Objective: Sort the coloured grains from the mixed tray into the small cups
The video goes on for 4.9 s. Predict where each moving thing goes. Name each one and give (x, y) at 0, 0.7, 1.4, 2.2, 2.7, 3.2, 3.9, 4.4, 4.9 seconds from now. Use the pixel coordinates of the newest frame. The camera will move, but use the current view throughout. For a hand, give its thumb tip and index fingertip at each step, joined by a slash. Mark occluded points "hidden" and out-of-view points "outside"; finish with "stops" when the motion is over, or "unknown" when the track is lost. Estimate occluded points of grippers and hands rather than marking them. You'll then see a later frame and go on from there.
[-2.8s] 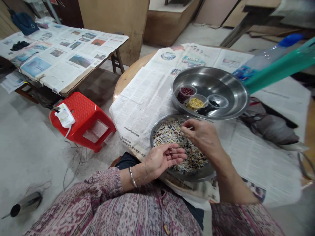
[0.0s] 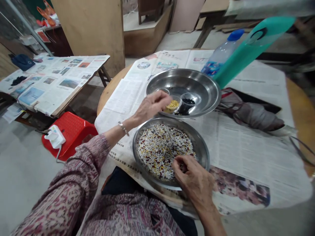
left hand: (169, 99)/(170, 104) (171, 169)/(173, 171) (162, 159)/(164, 157) (166, 147)/(171, 146) (157, 154)/(166, 153) (164, 158)/(166, 159) (166, 158)/(169, 157) (164, 156)/(171, 154) (162, 153)/(170, 154)
right hand: (176, 160)/(176, 161) (191, 161)/(191, 157) (184, 158)/(182, 153) (183, 159)/(181, 154) (187, 158)/(187, 154) (185, 149)/(183, 144) (188, 150)/(185, 148) (188, 151)/(187, 147) (187, 150)/(187, 150)

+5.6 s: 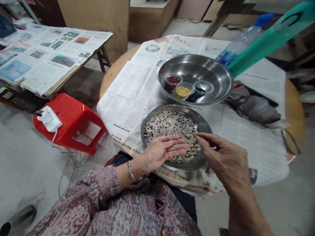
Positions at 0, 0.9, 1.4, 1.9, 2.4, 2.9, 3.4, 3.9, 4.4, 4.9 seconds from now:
left hand: (175, 141)/(180, 138) (170, 136)/(178, 136) (171, 135)/(173, 139) (169, 138)/(172, 138) (174, 141)/(180, 138) (175, 142)/(181, 138) (174, 139)/(181, 138) (171, 130)/(167, 141) (170, 139)/(174, 136) (171, 139)/(174, 136)
right hand: (198, 137)/(196, 135) (192, 138)/(190, 136) (203, 140)/(201, 139) (198, 141)/(195, 142) (196, 139)/(194, 137) (200, 141)/(195, 137) (191, 143)/(186, 140) (195, 151)/(192, 151) (192, 149)/(190, 150) (188, 147)/(185, 147)

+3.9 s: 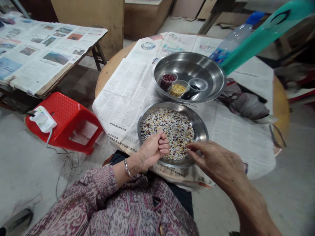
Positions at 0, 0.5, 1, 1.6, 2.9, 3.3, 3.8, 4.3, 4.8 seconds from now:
left hand: (167, 127)/(164, 138) (166, 136)/(170, 134) (167, 137)/(169, 134) (167, 137)/(170, 134) (169, 135)/(176, 136) (166, 135)/(171, 136) (168, 135)/(174, 136) (169, 134)/(176, 135) (163, 132)/(177, 135)
right hand: (190, 147)/(188, 148) (187, 146)/(185, 147) (183, 143)/(180, 144) (185, 144)/(181, 143) (190, 141)/(185, 136) (181, 148)/(179, 149) (186, 143)/(184, 143) (188, 146)/(185, 149) (190, 143)/(186, 141)

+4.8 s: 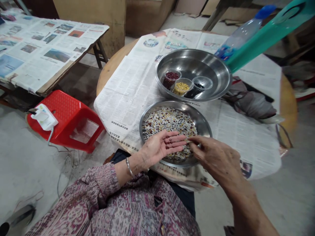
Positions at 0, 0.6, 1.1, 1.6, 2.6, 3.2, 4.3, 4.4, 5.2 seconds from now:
small handful of red beans: (169, 142) (168, 142) (168, 141) (165, 138) (161, 139) (158, 134) (156, 132) (157, 133) (160, 130)
left hand: (166, 131)/(179, 134) (160, 127)/(181, 133) (158, 125)/(179, 131) (157, 124)/(178, 128) (170, 133)/(171, 126) (157, 121)/(170, 122) (163, 122)/(165, 127) (163, 123)/(165, 127) (165, 128)/(164, 129)
right hand: (193, 142)/(188, 140) (169, 142)/(164, 140) (175, 141)/(172, 141) (169, 143)/(164, 142) (173, 132)/(171, 132) (181, 132)/(178, 132) (186, 120)/(185, 121) (184, 119)/(184, 120) (193, 89)/(192, 87)

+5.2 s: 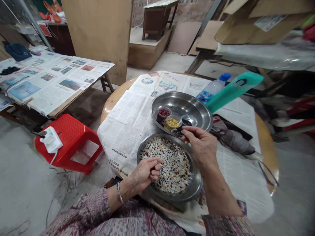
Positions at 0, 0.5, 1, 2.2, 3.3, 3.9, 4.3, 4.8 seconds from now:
small handful of red beans: (157, 163) (158, 161) (167, 110) hidden hidden hidden hidden hidden
left hand: (161, 162)/(161, 162) (156, 150)/(165, 152) (165, 97)/(170, 106) (157, 167)/(161, 167) (161, 172)/(160, 173) (158, 164)/(158, 165) (163, 154)/(164, 157) (168, 163)/(170, 164)
right hand: (182, 130)/(182, 127) (181, 174)/(176, 167) (178, 175)/(175, 169) (179, 174)/(175, 168) (189, 174)/(184, 167) (164, 169)/(162, 168) (174, 180)/(172, 177) (188, 165)/(185, 165)

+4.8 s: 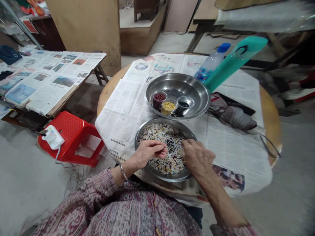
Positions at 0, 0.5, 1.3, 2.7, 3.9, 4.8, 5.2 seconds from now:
left hand: (164, 146)/(167, 147) (159, 141)/(167, 145) (164, 157)/(168, 146) (163, 154)/(163, 157) (162, 150)/(164, 150) (156, 146)/(163, 147) (158, 150)/(162, 146)
right hand: (186, 146)/(183, 147) (182, 148)/(178, 145) (164, 155)/(160, 155) (174, 142)/(172, 142) (179, 143)/(176, 142) (170, 141)/(168, 142) (171, 142)/(171, 143)

